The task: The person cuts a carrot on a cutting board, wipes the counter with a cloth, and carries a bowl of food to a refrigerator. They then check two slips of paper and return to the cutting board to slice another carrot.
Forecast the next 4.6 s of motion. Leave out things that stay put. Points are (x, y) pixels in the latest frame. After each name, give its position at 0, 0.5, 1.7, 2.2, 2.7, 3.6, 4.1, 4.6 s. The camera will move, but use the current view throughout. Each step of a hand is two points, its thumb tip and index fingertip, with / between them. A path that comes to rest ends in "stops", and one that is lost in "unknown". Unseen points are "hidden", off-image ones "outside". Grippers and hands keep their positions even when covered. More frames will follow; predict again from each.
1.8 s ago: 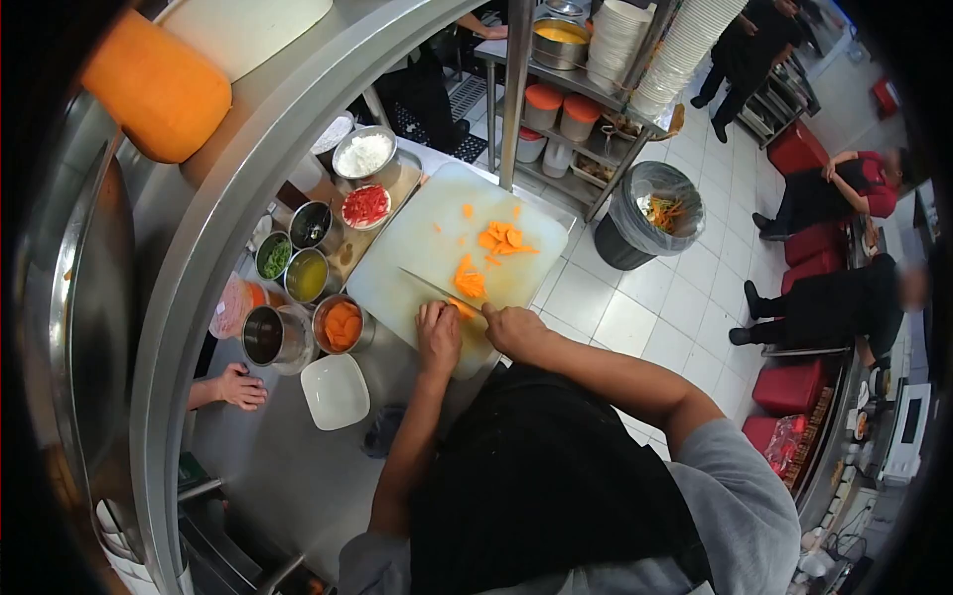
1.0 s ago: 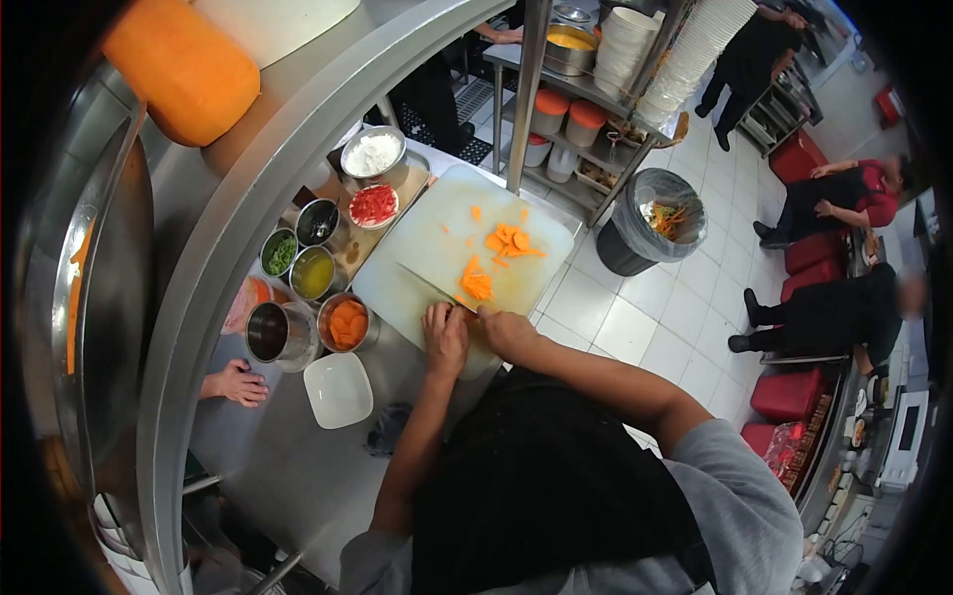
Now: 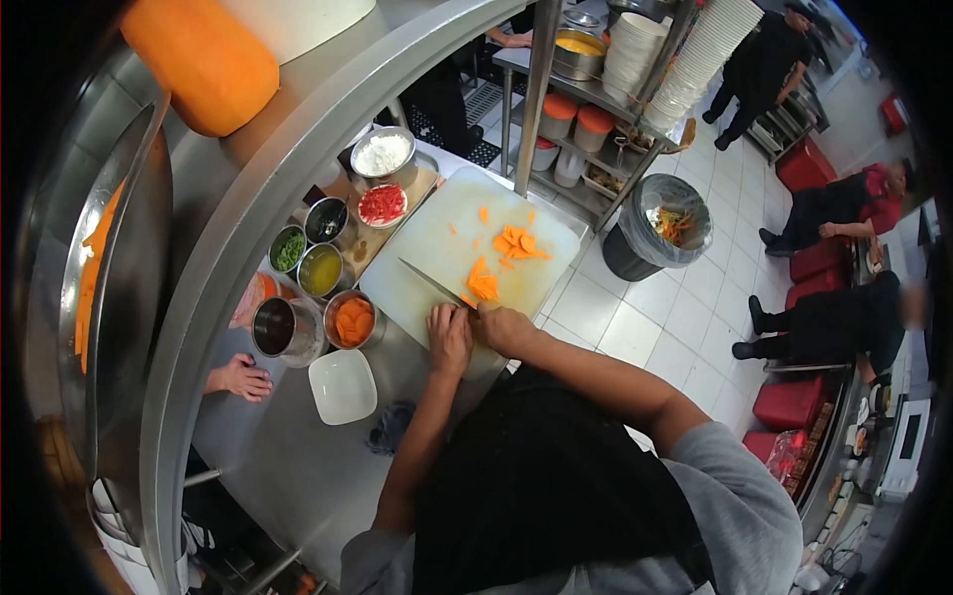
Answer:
chef's knife with yellow handle: (453, 296) (456, 289) (496, 310) (497, 334) (486, 326) (469, 296) (465, 293) (461, 294)
carrot slices: (469, 312) (471, 315) (488, 289) hidden hidden hidden hidden hidden
carrot slices: hidden hidden hidden (517, 241) (485, 249) (472, 312) stops
left hand: (465, 316)/(465, 312) (460, 322)/(460, 314) (505, 320)/(495, 295) (528, 257)/(529, 245) (484, 247)/(487, 243) (466, 313)/(468, 306) stops
right hand: (481, 319)/(487, 313) (488, 315)/(491, 303) (514, 331)/(515, 311) (527, 354)/(526, 331) (514, 347)/(514, 334) (501, 324)/(508, 313) (495, 320)/(499, 307) (489, 319)/(494, 304)

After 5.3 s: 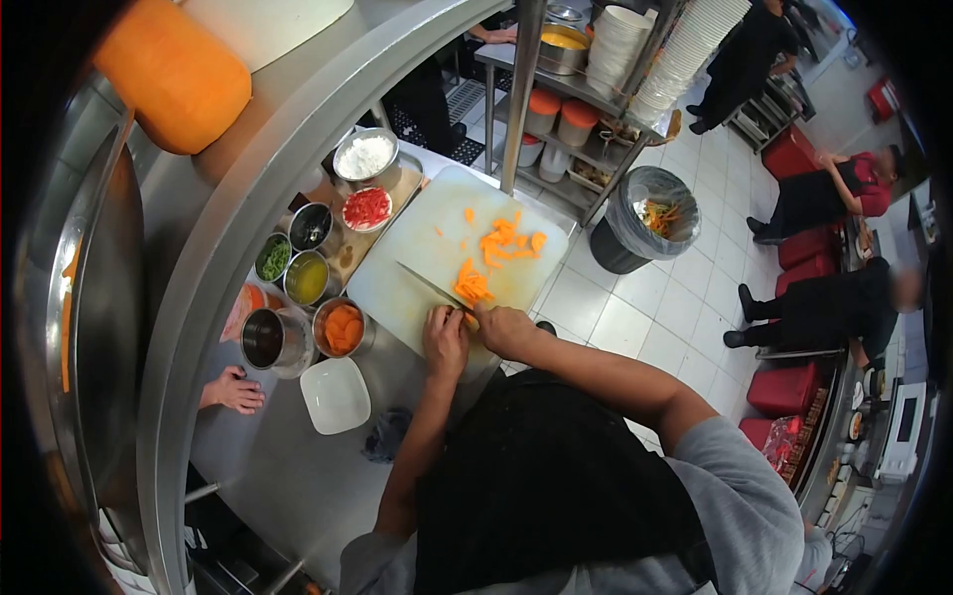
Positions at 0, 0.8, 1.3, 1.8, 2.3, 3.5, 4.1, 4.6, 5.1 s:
chef's knife with yellow handle: (453, 299) (450, 300) (446, 293) (481, 316) (485, 354) (458, 297) (449, 292) (448, 291) (457, 290)
carrot slices: (538, 241) (538, 241) (538, 241) (538, 241) (541, 237) (465, 307) stops
left hand: (459, 319)/(460, 314) (461, 321)/(462, 313) (454, 326)/(454, 309) (484, 317)/(479, 297) (539, 240)/(542, 229) (462, 310)/(460, 305) stops
right hand: (475, 325)/(484, 311) (480, 329)/(485, 314) (490, 318)/(498, 303) (499, 333)/(494, 315) (502, 368)/(504, 351) (490, 323)/(495, 308) (484, 318)/(486, 305) (479, 317)/(484, 306) (493, 316)/(494, 303)

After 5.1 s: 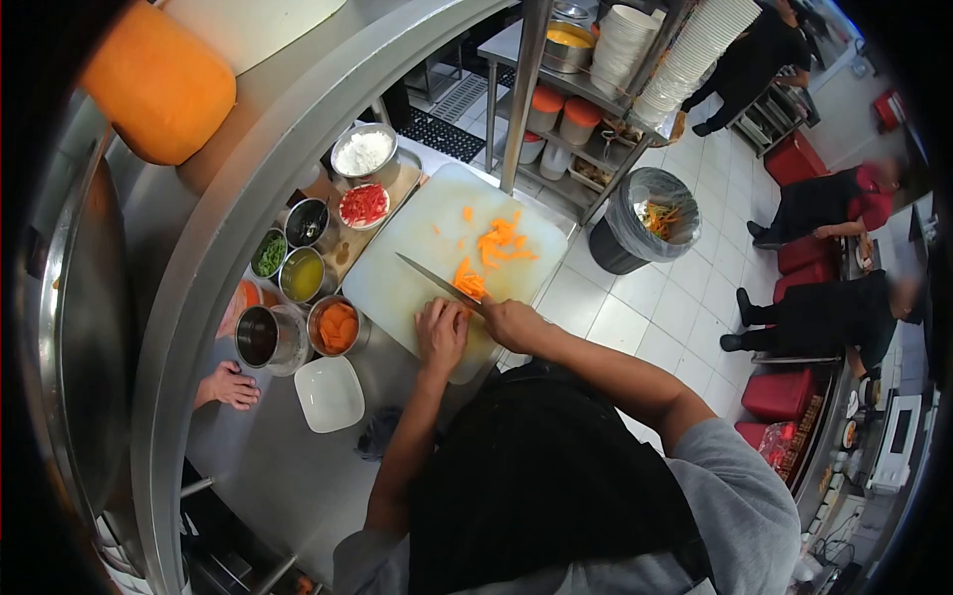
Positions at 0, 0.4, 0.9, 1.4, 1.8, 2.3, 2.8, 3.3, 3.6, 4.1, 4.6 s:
chef's knife with yellow handle: (453, 290) (451, 292) (447, 293) (442, 291) (445, 294) (446, 290) (472, 293) (464, 305) (463, 301) (452, 300) (447, 303)
right hand: (488, 318)/(490, 304) (485, 317)/(486, 306) (479, 317)/(483, 308) (475, 317)/(481, 308) (473, 321)/(478, 307) (475, 316)/(480, 304) (505, 319)/(511, 315) (496, 329)/(501, 323) (495, 324)/(500, 318) (488, 328)/(494, 318) (481, 329)/(487, 317)

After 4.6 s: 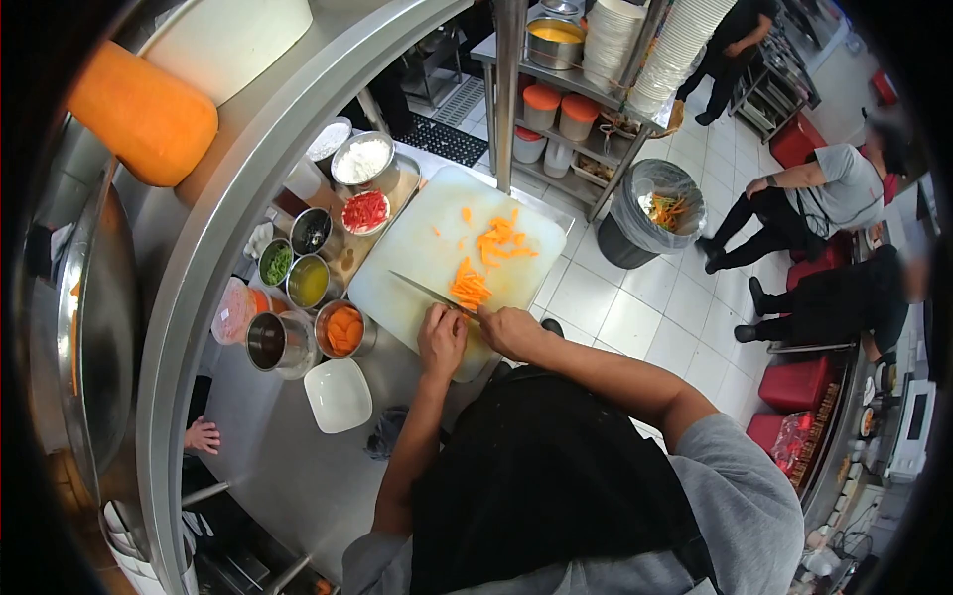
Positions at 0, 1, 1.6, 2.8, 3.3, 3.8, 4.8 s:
chef's knife with yellow handle: (448, 302) (439, 290) (446, 300) (439, 307) (453, 313) (459, 335) (459, 300)
carrot slices: hidden hidden hidden hidden hidden (492, 233) (460, 319)
left hand: (461, 320)/(458, 317) (447, 307)/(448, 302) (448, 323)/(449, 316) (445, 318)/(445, 315) (448, 311)/(447, 306) (494, 237)/(494, 224) (451, 320)/(452, 314)
right hand: (483, 326)/(488, 314) (469, 314)/(475, 304) (476, 325)/(483, 316) (473, 330)/(478, 318) (481, 329)/(486, 318) (488, 352)/(489, 341) (494, 321)/(499, 314)

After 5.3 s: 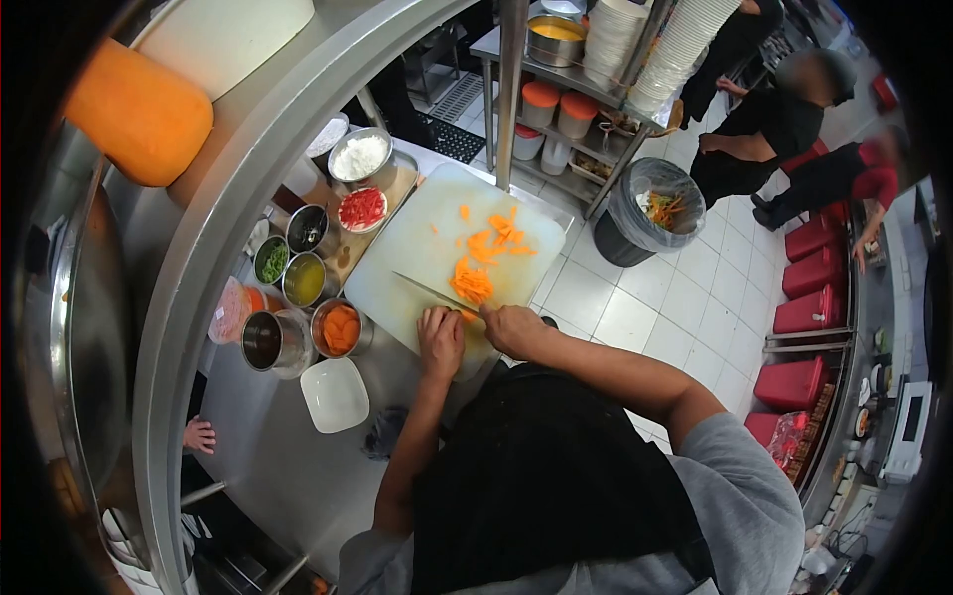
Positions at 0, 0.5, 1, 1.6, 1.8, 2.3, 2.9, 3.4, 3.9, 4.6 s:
chef's knife with yellow handle: (451, 299) (447, 300) (446, 300) (443, 298) (462, 316) (453, 325) (462, 298) (457, 299) (452, 299) (440, 285)
carrot slices: hidden hidden hidden hidden hidden (486, 237) (449, 322) (460, 313) (458, 308) (453, 303)
left hand: (460, 317)/(459, 313) (460, 319)/(459, 314) (457, 319)/(458, 313) (459, 319)/(459, 310) (465, 287)/(464, 276) (490, 249)/(490, 246) (453, 318)/(454, 313) (450, 314)/(450, 310) stops
right hand: (490, 325)/(491, 311) (484, 323)/(487, 311) (475, 325)/(481, 313) (477, 319)/(483, 310) (485, 332)/(489, 321) (482, 344)/(486, 333) (493, 317)/(497, 311) (494, 323)/(501, 314) (488, 323)/(492, 314) (472, 309)/(475, 296)

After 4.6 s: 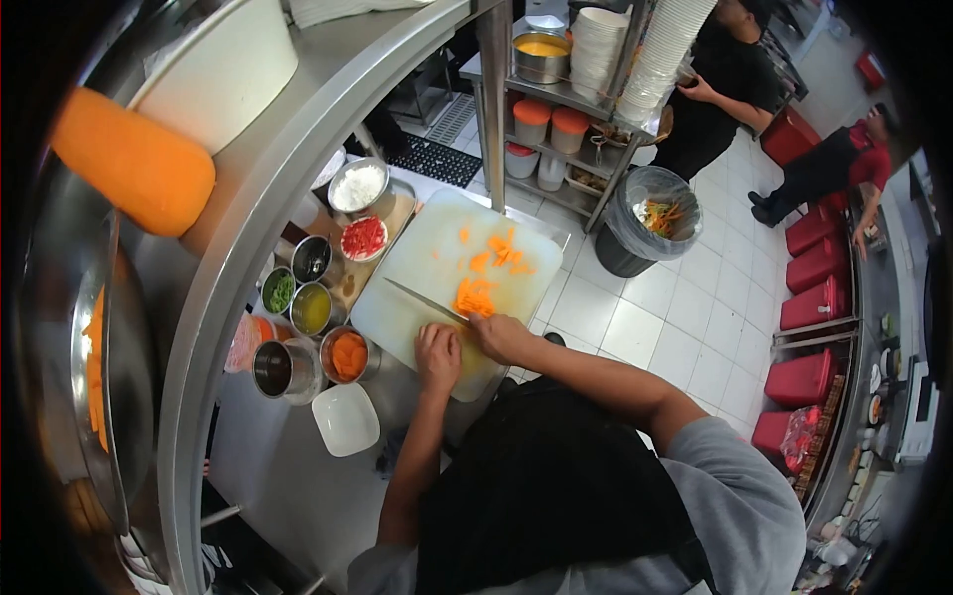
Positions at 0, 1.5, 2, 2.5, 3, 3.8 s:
chef's knife with yellow handle: (442, 309) (458, 312) (454, 311) (454, 311) (453, 312) (460, 301)
left hand: (456, 333)/(455, 326) (457, 332)/(457, 327) (462, 327)/(463, 325) (459, 327)/(461, 323) (461, 328)/(462, 325) (430, 337)/(432, 326)
right hand: (474, 331)/(477, 318) (490, 334)/(496, 328) (488, 336)/(493, 324) (484, 336)/(487, 326) (484, 335)/(487, 327) (495, 326)/(502, 315)

